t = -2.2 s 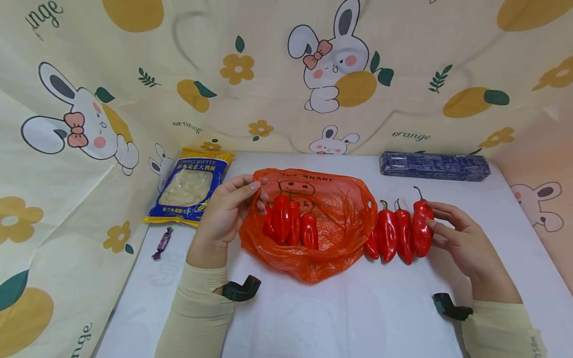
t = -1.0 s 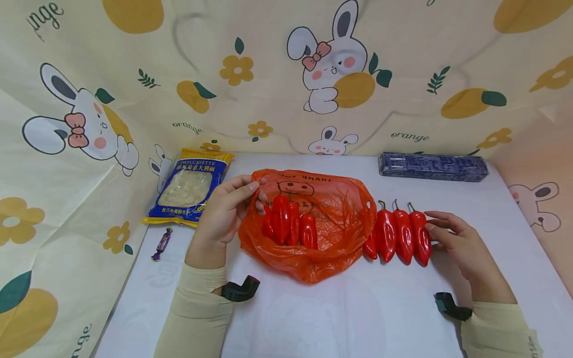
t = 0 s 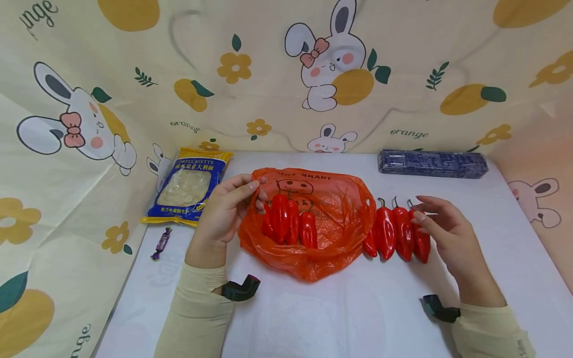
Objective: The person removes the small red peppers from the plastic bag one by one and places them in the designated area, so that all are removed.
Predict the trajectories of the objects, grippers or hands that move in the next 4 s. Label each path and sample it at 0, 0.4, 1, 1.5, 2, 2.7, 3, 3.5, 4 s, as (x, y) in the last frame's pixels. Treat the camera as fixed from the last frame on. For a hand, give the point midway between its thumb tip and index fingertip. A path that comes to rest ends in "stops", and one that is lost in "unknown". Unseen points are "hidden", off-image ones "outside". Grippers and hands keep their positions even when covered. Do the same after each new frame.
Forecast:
right hand: (421, 204) (393, 213) (359, 209) (326, 201) (310, 212) (304, 219) (306, 214) (312, 208) (323, 209)

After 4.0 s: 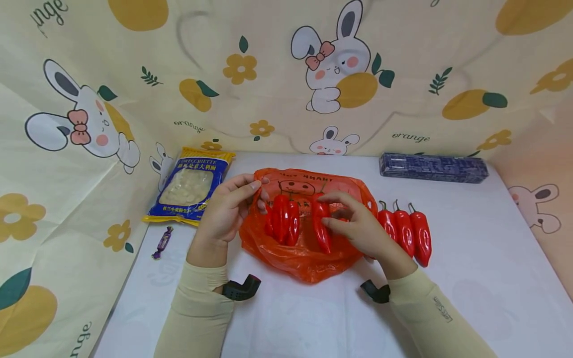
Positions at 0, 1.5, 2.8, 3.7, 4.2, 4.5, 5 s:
small red pepper: (321, 226) (408, 209) (444, 235) (440, 239) (446, 240) (440, 239) (440, 239)
right hand: (326, 210) (417, 190) (444, 219) (441, 222) (450, 221) (447, 222) (443, 207)

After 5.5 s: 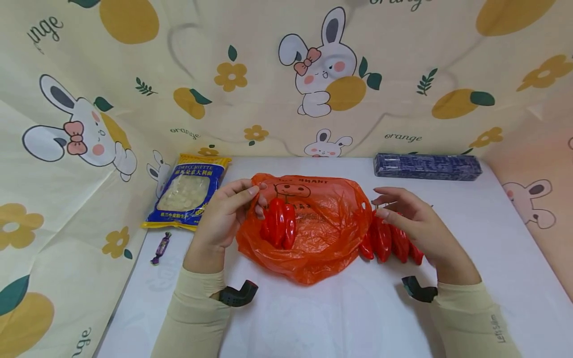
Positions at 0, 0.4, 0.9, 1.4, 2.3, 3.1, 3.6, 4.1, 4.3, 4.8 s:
small red pepper: (289, 227) (289, 227) (289, 227) (289, 227) (294, 224) (299, 228) (302, 229) (314, 229) (320, 226) (343, 217)
right hand: (381, 201) (339, 213) (301, 211) (279, 211) (291, 212) (299, 212) (302, 213) (316, 215) (323, 216) (349, 211)

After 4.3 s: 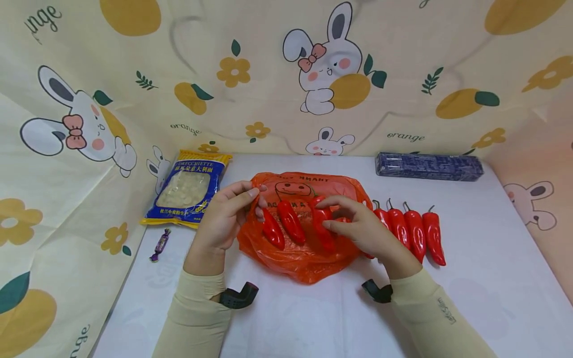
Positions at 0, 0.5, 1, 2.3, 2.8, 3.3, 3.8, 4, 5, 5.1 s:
small red pepper: (323, 225) (346, 216) (379, 213) (456, 228) (452, 238) stops
right hand: (326, 215) (352, 211) (384, 201) (457, 213) (450, 224) (455, 221) (467, 202) (466, 197) (368, 200) (356, 203)

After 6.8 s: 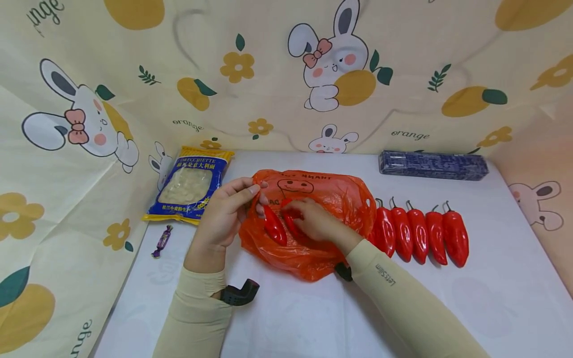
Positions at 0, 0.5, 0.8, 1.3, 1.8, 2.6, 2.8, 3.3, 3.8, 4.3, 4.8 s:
small red pepper: (293, 223) (297, 229) (298, 229) (303, 228) (312, 226) (351, 223) (365, 223) (399, 225) (437, 229) (482, 231) (479, 239)
right hand: (292, 217) (296, 219) (296, 219) (302, 216) (314, 215) (357, 215) (370, 213) (404, 213) (443, 216) (491, 218) (491, 227)

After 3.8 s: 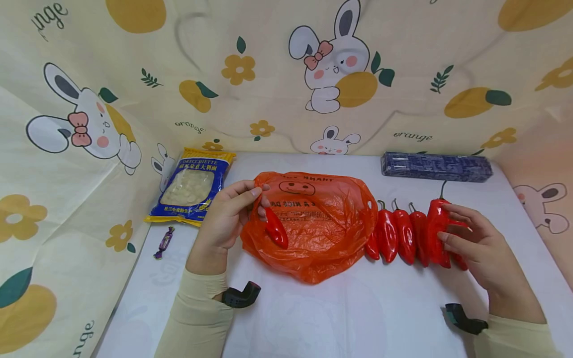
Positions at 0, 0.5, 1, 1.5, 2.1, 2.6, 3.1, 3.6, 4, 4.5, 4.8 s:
small red pepper: (439, 232) (484, 235) (482, 242) (480, 244) stops
right hand: (446, 218) (495, 221) (495, 229) (491, 228) (502, 223) (481, 215) (421, 218) (381, 224) (350, 211) (304, 202) (287, 208)

